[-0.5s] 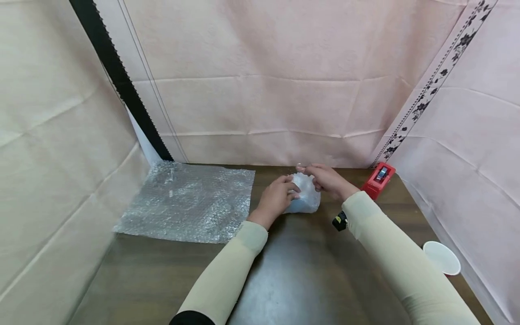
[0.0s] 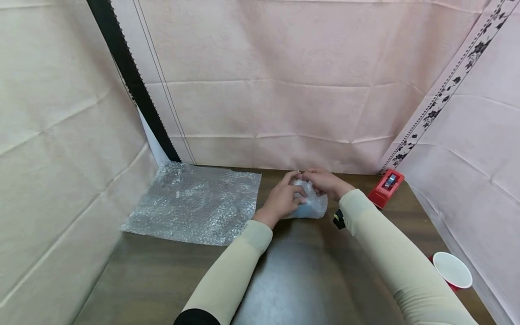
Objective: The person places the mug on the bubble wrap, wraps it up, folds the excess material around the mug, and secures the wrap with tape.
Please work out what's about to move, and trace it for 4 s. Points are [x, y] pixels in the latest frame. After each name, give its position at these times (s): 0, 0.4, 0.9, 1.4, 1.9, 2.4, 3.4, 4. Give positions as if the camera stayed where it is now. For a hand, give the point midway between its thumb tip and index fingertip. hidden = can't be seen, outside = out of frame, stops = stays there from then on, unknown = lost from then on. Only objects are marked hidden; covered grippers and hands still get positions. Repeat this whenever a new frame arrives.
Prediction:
right hand: [303, 180] [302, 180] [302, 180] [302, 181] [308, 181] [318, 190] [318, 210] [317, 210]

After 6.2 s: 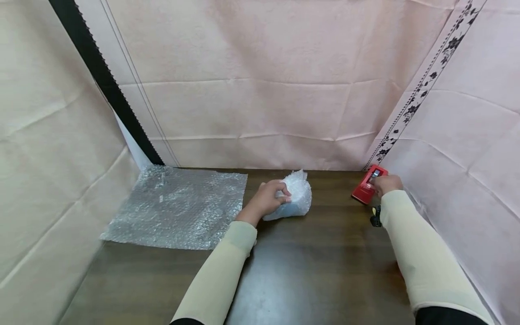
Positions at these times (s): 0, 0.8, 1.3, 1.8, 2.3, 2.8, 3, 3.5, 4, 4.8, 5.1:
strip of clear tape: hidden hidden hidden hidden hidden hidden hidden hidden hidden [325, 166] [294, 170]
right hand: [375, 182] [368, 182] [369, 181] [368, 186] [368, 186] [366, 186] [363, 189] [361, 192] [365, 200] [316, 176] [291, 174]

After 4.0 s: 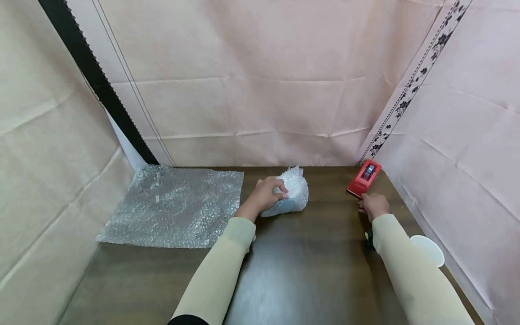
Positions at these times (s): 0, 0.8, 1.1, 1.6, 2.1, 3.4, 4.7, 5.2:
strip of clear tape: hidden [321, 162] [291, 166] [283, 168] [283, 170] hidden hidden hidden
right hand: [361, 195] [313, 172] [288, 171] [283, 171] [284, 171] [296, 175] [293, 199] [295, 201]

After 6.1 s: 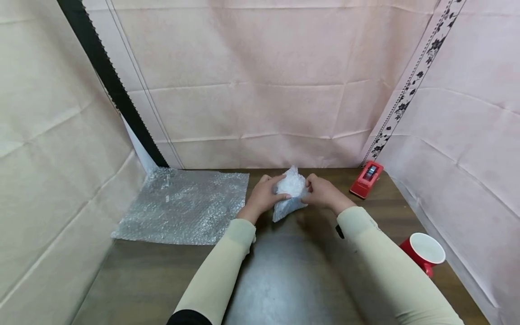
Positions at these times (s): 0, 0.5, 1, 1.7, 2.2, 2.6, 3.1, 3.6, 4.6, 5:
bubble-wrapped blue mug: [290, 192] [289, 192] [295, 192] [293, 194] [295, 193] [303, 190] [317, 183] [326, 181] [328, 177] [333, 176]
bubble wrap sheet: [187, 207] [187, 207] [187, 207] [187, 207] [187, 207] [185, 207] [186, 207] [186, 208] [190, 206] [201, 204]
left hand: [286, 184] [280, 189] [288, 193] [246, 189] [214, 206] [214, 207] [213, 207] [213, 207] [214, 204] [229, 202]
right hand: [301, 194] [296, 188] [295, 181] [293, 185] [294, 186] [301, 187] [315, 178] [324, 175] [323, 163] [294, 193]

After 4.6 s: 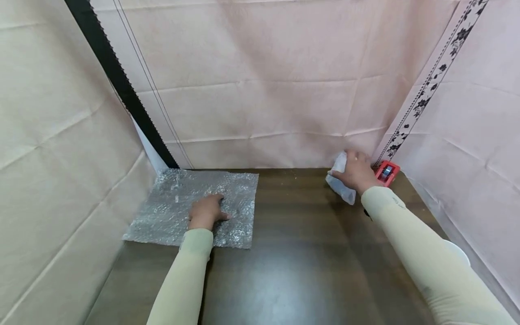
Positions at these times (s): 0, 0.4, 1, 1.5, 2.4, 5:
bubble wrap sheet: [199, 208] [210, 207] [225, 207] [226, 205] [242, 205] [269, 202]
left hand: [223, 206] [238, 204] [253, 203] [222, 199] [218, 211] [236, 208]
right hand: [336, 164] [305, 195] [278, 219] [269, 218] [284, 218] unknown

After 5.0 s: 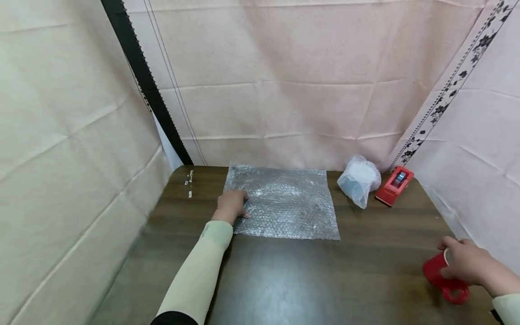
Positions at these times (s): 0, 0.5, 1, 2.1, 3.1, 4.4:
red mug with white interior: hidden [419, 255] [336, 216] [285, 191] stops

